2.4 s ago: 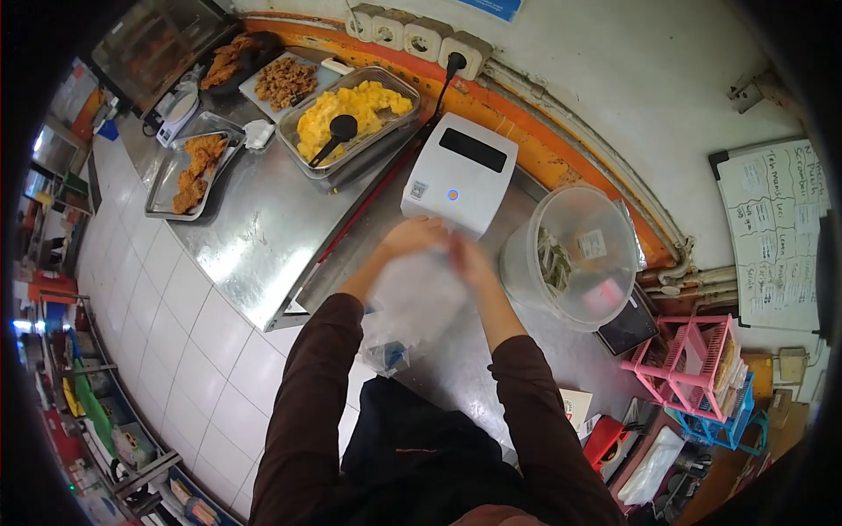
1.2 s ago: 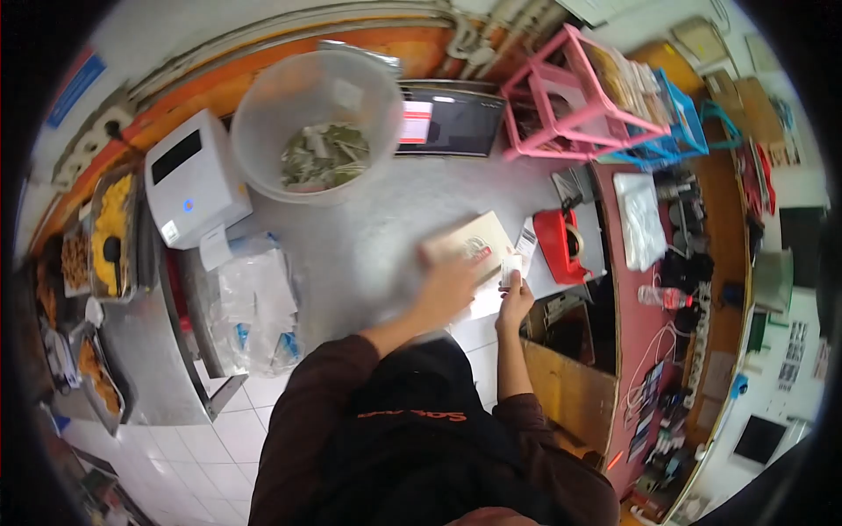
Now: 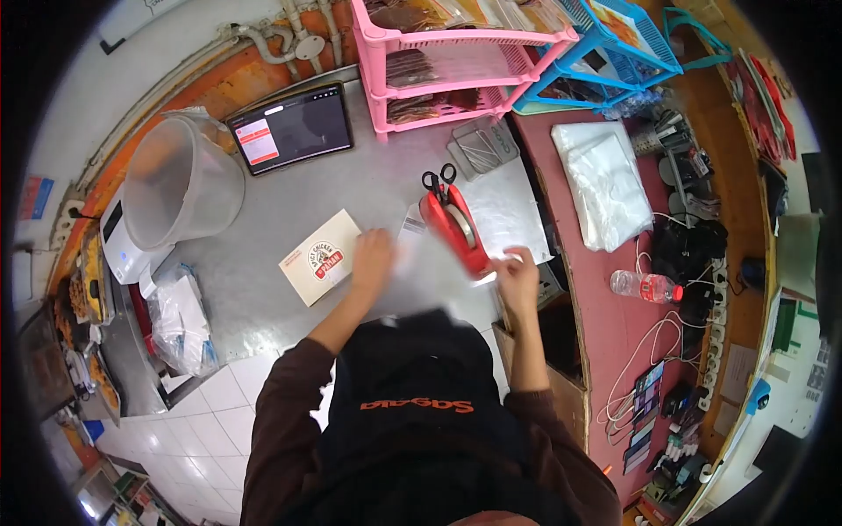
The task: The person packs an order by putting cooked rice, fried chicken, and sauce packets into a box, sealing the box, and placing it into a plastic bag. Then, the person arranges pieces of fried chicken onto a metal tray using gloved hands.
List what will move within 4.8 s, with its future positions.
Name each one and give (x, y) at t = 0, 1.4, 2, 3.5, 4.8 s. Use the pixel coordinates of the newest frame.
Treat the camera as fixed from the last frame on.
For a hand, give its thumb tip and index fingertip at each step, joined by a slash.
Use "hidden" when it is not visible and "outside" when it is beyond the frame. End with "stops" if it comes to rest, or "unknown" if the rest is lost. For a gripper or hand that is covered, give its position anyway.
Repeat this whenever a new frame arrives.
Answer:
clear plastic bag: hidden hidden (611, 184) (652, 191) (577, 166)
white barcode label: (409, 239) (339, 242) (358, 209) stops
left hand: (394, 255)/(386, 243) (338, 256)/(310, 241) (368, 229)/(348, 209) (639, 231)/(636, 220) (564, 143)/(558, 145)
right hand: (494, 265)/(502, 256) (348, 243)/(369, 235) (615, 198)/(614, 194) (683, 185)/(683, 188) (715, 200)/(716, 207)

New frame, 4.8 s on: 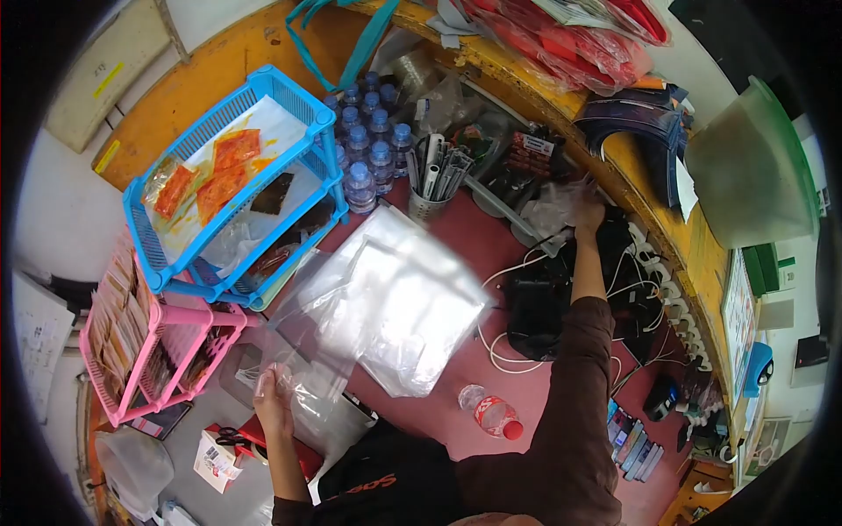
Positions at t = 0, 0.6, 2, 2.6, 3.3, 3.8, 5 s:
cream and red food box: (217, 460) (217, 460) (217, 460) (217, 460) (186, 495) outside outside
clear plastic bag: (303, 368) (293, 369) outside outside outside outside outside
left hand: (263, 373)/(271, 364) (294, 392)/(293, 381) outside outside outside outside outside
right hand: (574, 192)/(582, 197) (322, 332)/(315, 345) (203, 503)/(196, 493) outside/(215, 518) (196, 521)/(159, 499) outside outside

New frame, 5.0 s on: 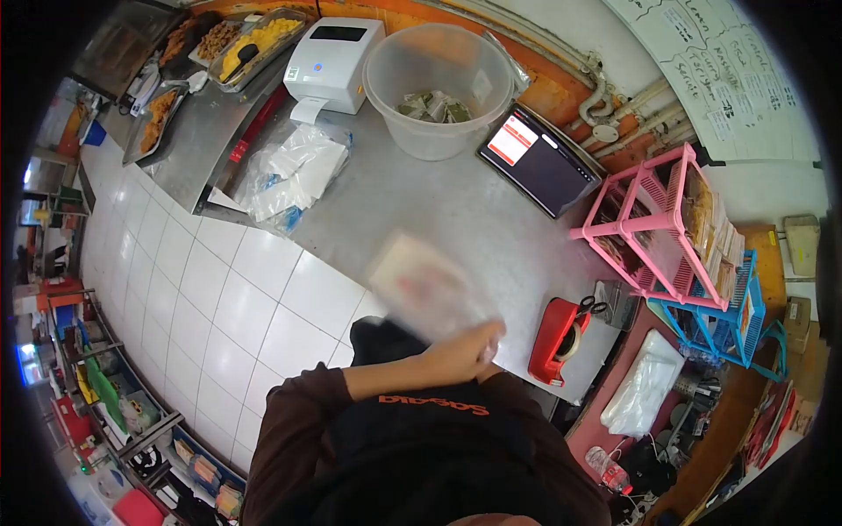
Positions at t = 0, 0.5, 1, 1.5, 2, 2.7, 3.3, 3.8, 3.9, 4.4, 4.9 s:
cream and red food box: (421, 285) (426, 279) (428, 276) (433, 258) (387, 228) (417, 244) (438, 255) (428, 282) (444, 279) stops
clear plastic bag: (434, 292) (439, 294) (435, 290) (435, 289) (386, 235) (415, 246) (436, 267) (415, 283) (431, 284) (440, 277) (423, 290)
left hand: (481, 358)/(493, 329) (436, 296)/(452, 272) (454, 289)/(462, 270) (439, 284)/(440, 280) (381, 246)/(372, 233) (405, 261)/(403, 246) (430, 259)/(429, 245) (419, 273)/(420, 264) (421, 275)/(426, 265) (431, 275)/(432, 265) (413, 279)/(411, 264)
right hand: (430, 291)/(436, 277) (462, 282)/(471, 259) (460, 285)/(455, 272) (451, 255)/(455, 248) (429, 267)/(433, 255) (504, 185)/(530, 172) (611, 301)/(611, 302) (502, 278)/(500, 273) (475, 277)/(473, 271) (443, 282)/(447, 279) (432, 290)/(442, 284)

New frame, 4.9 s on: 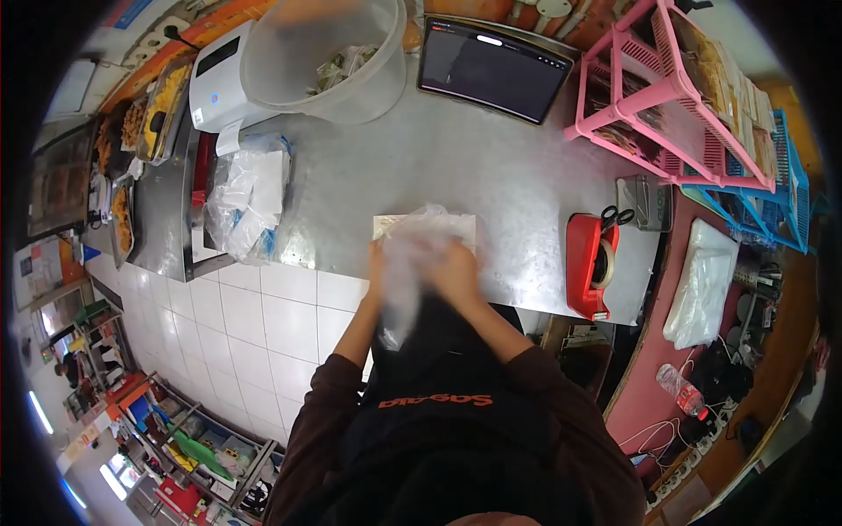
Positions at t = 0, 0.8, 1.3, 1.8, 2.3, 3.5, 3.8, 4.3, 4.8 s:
cream and red food box: (424, 245) (428, 233) (427, 234) (421, 243) (418, 241) (633, 444) stops
clear plastic bag: (413, 263) (426, 261) (422, 262) (421, 258) (410, 248) (644, 444) stops
white barcode label: hidden hidden hidden (440, 243) (441, 244) (617, 445) (634, 466) (634, 466) hidden
white paper receipt: hidden hidden hidden hidden hidden outside outside (632, 490) (636, 480)
left hand: (401, 254)/(394, 238) (414, 265)/(411, 248) (414, 267)/(410, 250) (400, 247)/(397, 235) (404, 241)/(383, 223) outside outside (625, 466)/(631, 469) (626, 465)/(639, 462)
right hand: (418, 262)/(428, 252) (434, 250)/(437, 244) (435, 251)/(437, 245) (487, 253)/(489, 248) (617, 334)/(626, 326) outside outside (567, 507)/(565, 505) (637, 455)/(631, 455)

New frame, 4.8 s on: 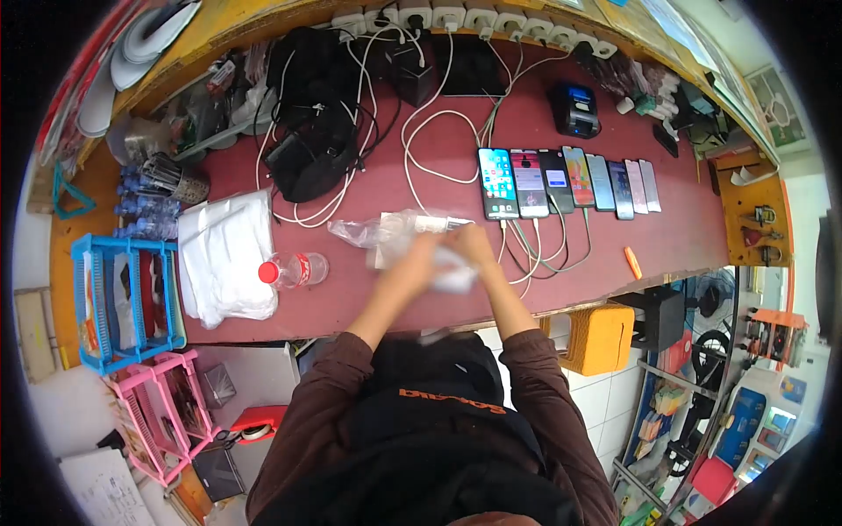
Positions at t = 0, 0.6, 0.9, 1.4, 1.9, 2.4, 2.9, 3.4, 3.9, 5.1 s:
white paper receipt: (453, 272) (481, 276) (411, 344) (382, 370) (382, 370) (382, 370) (382, 370) (370, 368) (399, 420) (484, 243)
left hand: (450, 273)/(447, 237) (453, 278)/(452, 243) (543, 397)/(553, 374) (495, 349)/(500, 327) (411, 407)/(403, 396) (411, 398)/(401, 391) (380, 370)/(377, 383) (373, 368)/(374, 372) (390, 424)/(384, 408) (477, 201)/(476, 207)
right hand: (436, 245)/(447, 243) (480, 284)/(481, 289) (498, 423)/(496, 422) (453, 520)/(450, 518) (511, 481)/(508, 480) (486, 419)/(499, 406) (456, 384)/(460, 362) (446, 387)/(450, 366) (390, 406)/(385, 386) (492, 269)/(493, 274)

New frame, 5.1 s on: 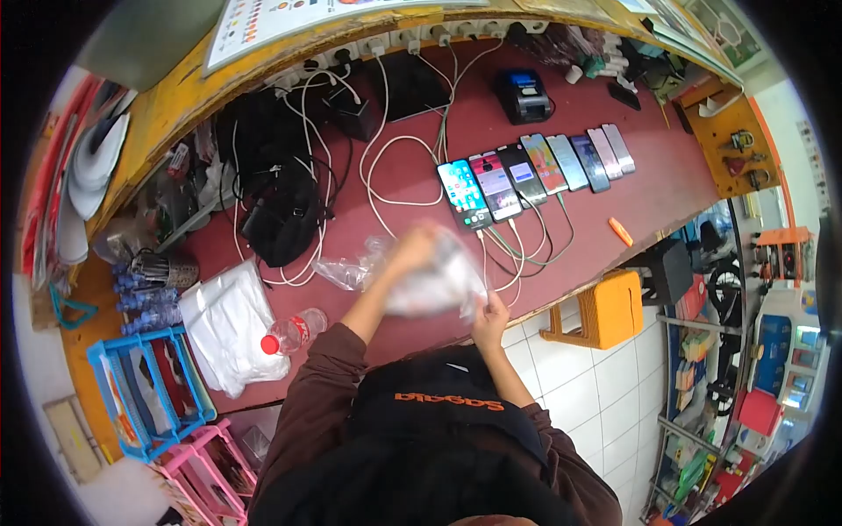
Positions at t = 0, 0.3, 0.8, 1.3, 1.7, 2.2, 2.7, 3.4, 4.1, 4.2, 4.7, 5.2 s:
cream and red food box: (429, 279) (429, 279) (429, 279) (429, 279) (412, 283) (413, 284) (426, 290) (406, 277) stops
white paper receipt: (458, 270) (456, 274) (449, 284) (448, 282) (448, 284) (440, 283) (448, 295) (440, 283) stops
left hand: (438, 234)/(439, 239) (438, 225)/(437, 226) (443, 272)/(440, 263) (428, 277)/(441, 257) (416, 276)/(436, 255) (411, 277)/(438, 256) (452, 291)/(460, 268) (448, 398)/(454, 386) (382, 479)/(377, 476) (391, 486)/(387, 483) (396, 472)/(393, 470) (396, 374)/(374, 367)
right hand: (469, 296)/(472, 300) (468, 293)/(469, 296) (455, 296)/(461, 304) (455, 298)/(461, 304) (458, 300)/(467, 304) (453, 307)/(460, 280) (510, 419)/(512, 413) (495, 409)/(496, 402) (319, 476)/(324, 472) (323, 477)/(329, 475) (329, 452)/(331, 447) (441, 247)/(455, 255)

